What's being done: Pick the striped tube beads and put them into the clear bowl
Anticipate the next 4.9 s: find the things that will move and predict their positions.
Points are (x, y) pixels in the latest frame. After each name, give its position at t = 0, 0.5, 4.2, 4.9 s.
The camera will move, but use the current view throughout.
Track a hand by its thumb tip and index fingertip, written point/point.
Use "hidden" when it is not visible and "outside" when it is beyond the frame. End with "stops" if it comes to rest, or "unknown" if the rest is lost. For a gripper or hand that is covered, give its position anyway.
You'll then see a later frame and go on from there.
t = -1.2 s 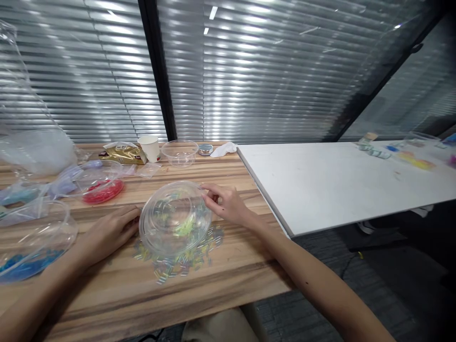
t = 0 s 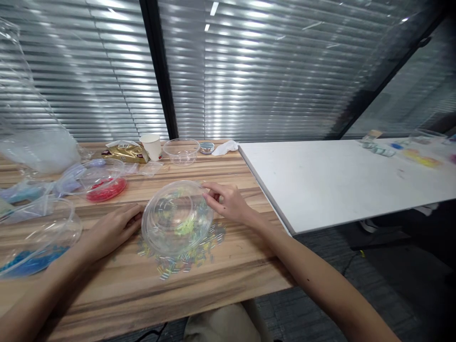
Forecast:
left hand: (146, 220)/(153, 209) (143, 220)/(151, 209) (124, 210)/(129, 207) (127, 210)/(133, 208)

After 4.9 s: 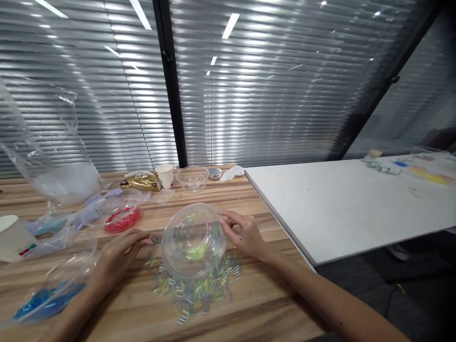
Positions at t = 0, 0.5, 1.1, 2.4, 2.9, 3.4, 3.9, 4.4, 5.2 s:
clear plastic bowl with yellow-green beads: (195, 239) (198, 235) (205, 224) (210, 220) (211, 215) (211, 210) (215, 204) (212, 208) (208, 214)
left hand: (146, 240)/(151, 238) (149, 241)/(154, 239) (152, 246)/(159, 242) (137, 234)/(140, 230) (147, 241)/(152, 235) (148, 244)/(154, 240) (149, 244)/(153, 240) (150, 245)/(160, 238) (145, 253)/(161, 242)
right hand: (223, 222)/(216, 215) (227, 217)/(220, 211) (232, 213)/(227, 206) (234, 210)/(230, 205) (234, 208)/(231, 203) (233, 206)/(230, 202) (240, 202)/(237, 197) (237, 205)/(233, 200) (233, 206)/(229, 204)

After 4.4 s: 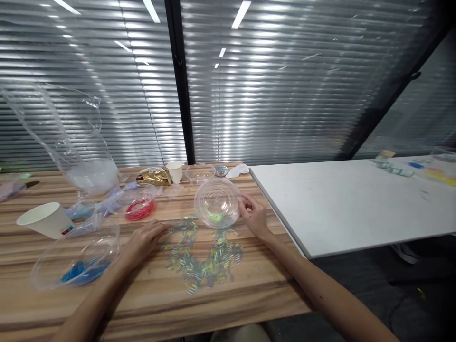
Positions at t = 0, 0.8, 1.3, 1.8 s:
clear plastic bowl with yellow-green beads: (218, 203) (214, 208) (226, 196) (230, 191)
left hand: (165, 232)/(172, 227) (161, 238)/(173, 230) (158, 238)/(175, 234) (163, 238)/(174, 233)
right hand: (240, 201)/(237, 196) (237, 202)/(234, 200) (248, 194)/(245, 191) (252, 190)/(249, 188)

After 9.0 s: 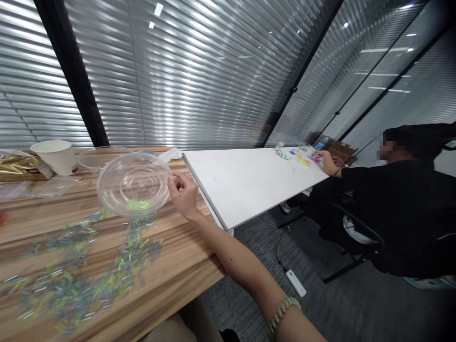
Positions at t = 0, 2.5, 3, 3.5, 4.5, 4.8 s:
clear plastic bowl with yellow-green beads: (135, 184) (136, 187) (141, 187) (138, 194) (133, 196) (137, 196)
right hand: (170, 177)/(168, 177) (169, 180)/(166, 178) (171, 182)/(168, 180) (167, 184)/(164, 181) (164, 188)/(161, 183) (165, 187)/(163, 183)

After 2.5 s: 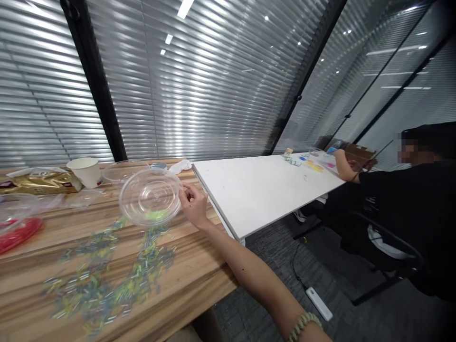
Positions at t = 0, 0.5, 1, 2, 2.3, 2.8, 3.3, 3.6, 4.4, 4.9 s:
clear plastic bowl with yellow-green beads: (152, 197) (157, 196) (154, 203) (149, 205) (153, 205) (164, 193) stops

